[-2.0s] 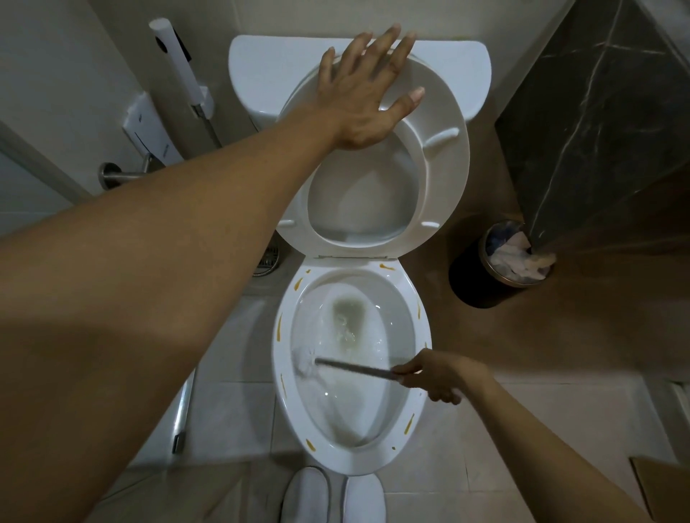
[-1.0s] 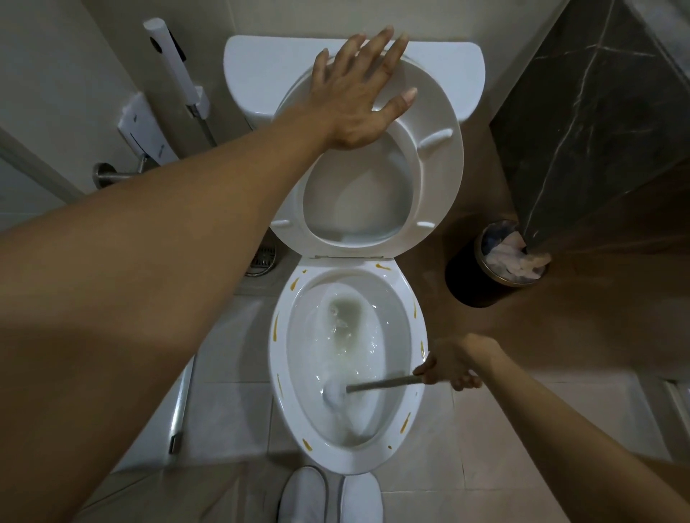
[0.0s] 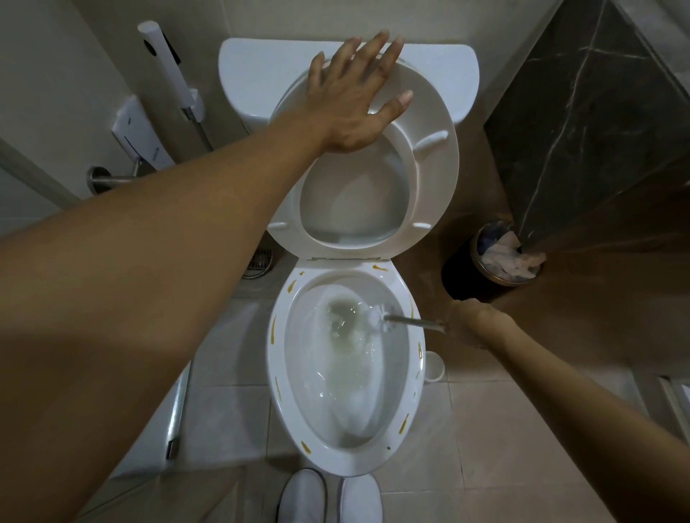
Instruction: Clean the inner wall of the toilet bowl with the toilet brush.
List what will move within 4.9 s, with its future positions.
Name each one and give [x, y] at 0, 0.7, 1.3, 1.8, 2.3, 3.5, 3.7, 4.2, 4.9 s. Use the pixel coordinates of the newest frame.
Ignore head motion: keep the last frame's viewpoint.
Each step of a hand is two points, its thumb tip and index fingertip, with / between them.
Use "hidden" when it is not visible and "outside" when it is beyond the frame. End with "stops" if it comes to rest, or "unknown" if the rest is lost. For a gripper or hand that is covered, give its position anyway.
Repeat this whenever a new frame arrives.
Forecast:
toilet brush: [414, 322] [401, 326] [353, 317] [367, 313] [354, 320] [362, 344] [361, 342] [344, 350] [318, 324]
left hand: [402, 95]/[394, 37] [401, 96]/[394, 38] [400, 97]/[391, 39] [401, 96]/[392, 37] [400, 96]/[394, 37] [399, 88]/[386, 26] [365, 91]/[347, 31] [244, 176]/[230, 131] [243, 171]/[237, 139]
right hand: [449, 327]/[452, 334] [434, 335]/[434, 336] [385, 328]/[380, 331] [396, 331]/[391, 329] [381, 339]/[378, 336] [384, 366]/[384, 365] [384, 363]/[385, 362] [363, 380]/[364, 383] [332, 355]/[336, 363]

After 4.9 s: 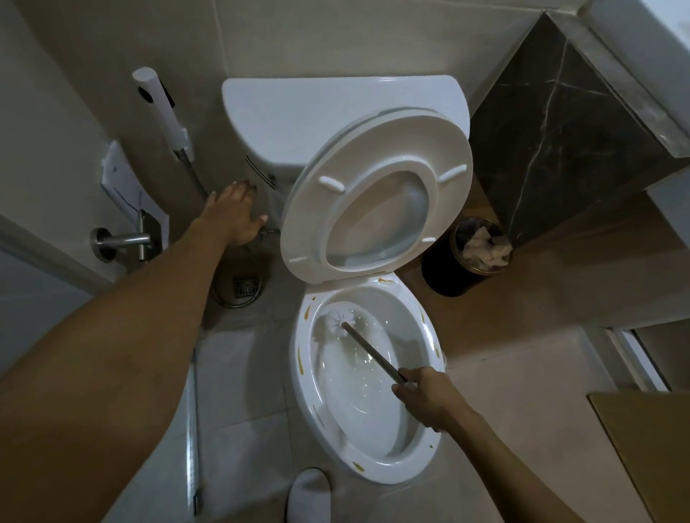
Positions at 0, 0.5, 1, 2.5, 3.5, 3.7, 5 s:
toilet brush: [373, 354] [362, 353] [365, 354] [361, 363] [360, 368] [360, 367] [359, 372]
left hand: [266, 214]/[252, 181] [271, 203]/[256, 166] [270, 206]/[256, 167] [270, 195]/[255, 169] stops
right hand: [398, 381]/[398, 387] [383, 376]/[384, 383] [383, 374]/[384, 372] [379, 385]/[379, 383] [380, 391]/[380, 387] [380, 389]/[380, 383] [377, 395]/[380, 384]

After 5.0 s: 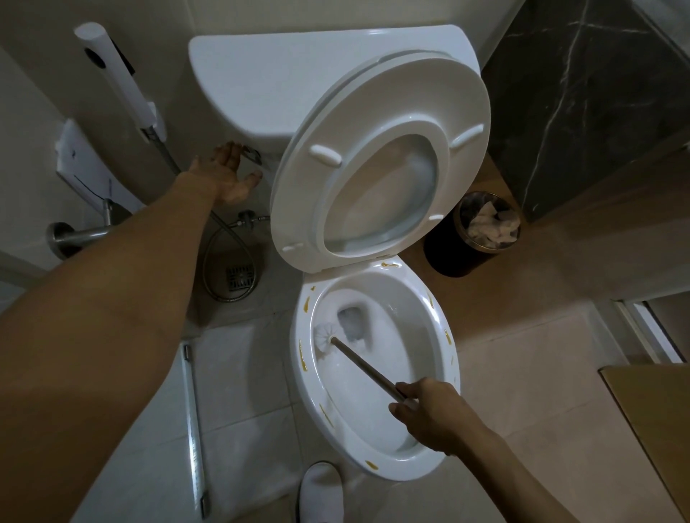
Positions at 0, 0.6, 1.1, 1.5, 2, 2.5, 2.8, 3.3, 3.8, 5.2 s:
toilet brush: [369, 370] [372, 368] [380, 375] [416, 405] [484, 396] [529, 378] [543, 378] [598, 316] [543, 361] [518, 342]
left hand: [258, 174]/[236, 145] [256, 171]/[236, 144] [240, 182]/[211, 150] [255, 166]/[221, 119] [457, 98]/[433, 32] [497, 108]/[482, 53] [516, 120]/[496, 67] [519, 143]/[506, 99] [529, 153]/[508, 104] [517, 155]/[505, 103]
right hand: [391, 395]/[393, 381] [397, 393]/[397, 380] [406, 404]/[409, 395] [455, 437]/[452, 435] [518, 434]/[510, 426] [560, 408]/[553, 406] [586, 419]/[571, 414] [629, 376]/[612, 354] [559, 394]/[555, 397] [524, 331]/[525, 308]

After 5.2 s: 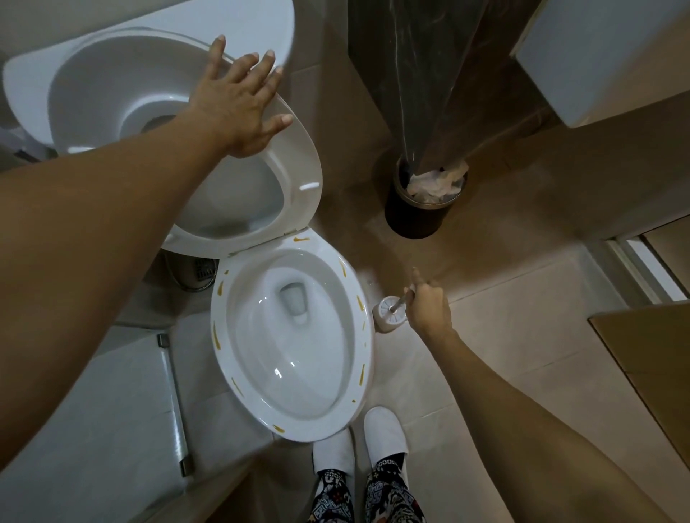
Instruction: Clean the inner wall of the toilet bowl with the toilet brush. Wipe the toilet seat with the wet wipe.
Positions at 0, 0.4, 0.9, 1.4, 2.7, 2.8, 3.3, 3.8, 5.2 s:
left hand: [293, 113]/[279, 57] [294, 113]/[279, 58] [294, 112]/[278, 59] [281, 89]/[259, 37] outside outside unknown
right hand: [410, 291]/[416, 267] [399, 302]/[418, 268] [409, 311]/[428, 281] [426, 293]/[445, 262] outside outside outside outside outside

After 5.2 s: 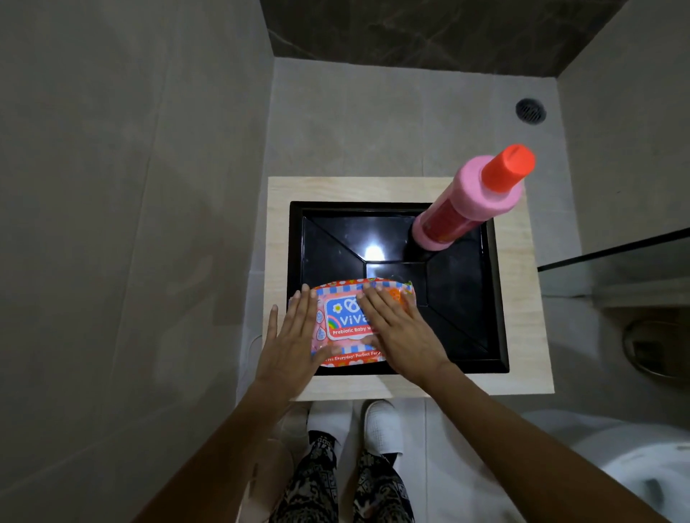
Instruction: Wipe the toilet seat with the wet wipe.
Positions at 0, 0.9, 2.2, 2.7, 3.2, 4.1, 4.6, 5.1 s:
white wet wipe: hidden hidden hidden [368, 311] [381, 305] [406, 260] [397, 305] [402, 315]
left hand: [341, 340]/[311, 294] [340, 341]/[308, 284] [353, 339]/[329, 281] [363, 335]/[332, 274] [363, 328]/[332, 269] [364, 326]/[333, 270] [357, 316]/[327, 252] [367, 289]/[344, 241]
right hand: [364, 338]/[368, 298] [361, 284]/[364, 258] [368, 329]/[365, 313] [377, 313]/[376, 302] [406, 296]/[401, 286] [466, 239]/[454, 219] [419, 352]/[414, 337] [423, 315]/[422, 310]

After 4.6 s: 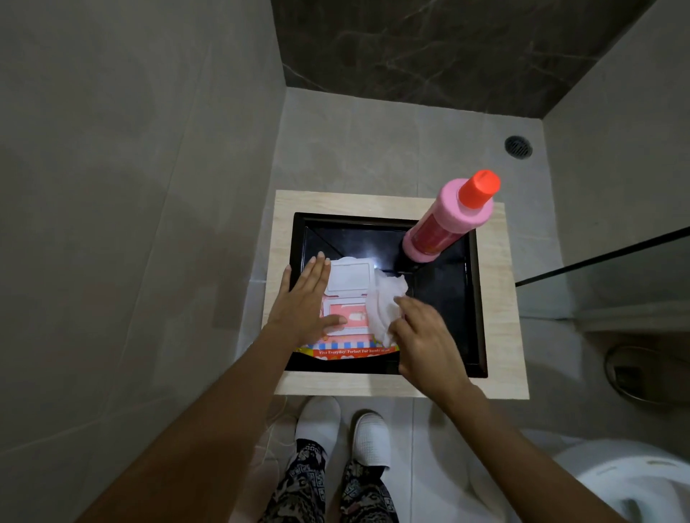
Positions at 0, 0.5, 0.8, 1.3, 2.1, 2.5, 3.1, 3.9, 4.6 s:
white wet wipe: [385, 306] [389, 314] [386, 315] [405, 316] [406, 314] [412, 315] [405, 316] [393, 307] [543, 382]
left hand: [349, 315]/[325, 256] [359, 291]/[340, 248] [356, 290]/[340, 253] [361, 349]/[347, 325] [384, 330]/[383, 302] [395, 315]/[398, 293] [387, 310]/[385, 308] [383, 305]/[384, 299] [474, 338]/[475, 296]
right hand: [403, 349]/[399, 335] [408, 314]/[407, 311] [391, 306]/[401, 301] [424, 311]/[428, 314] [425, 311]/[429, 312] [436, 316]/[442, 302] [430, 321]/[429, 316] [411, 320]/[403, 292] [565, 416]/[575, 378]

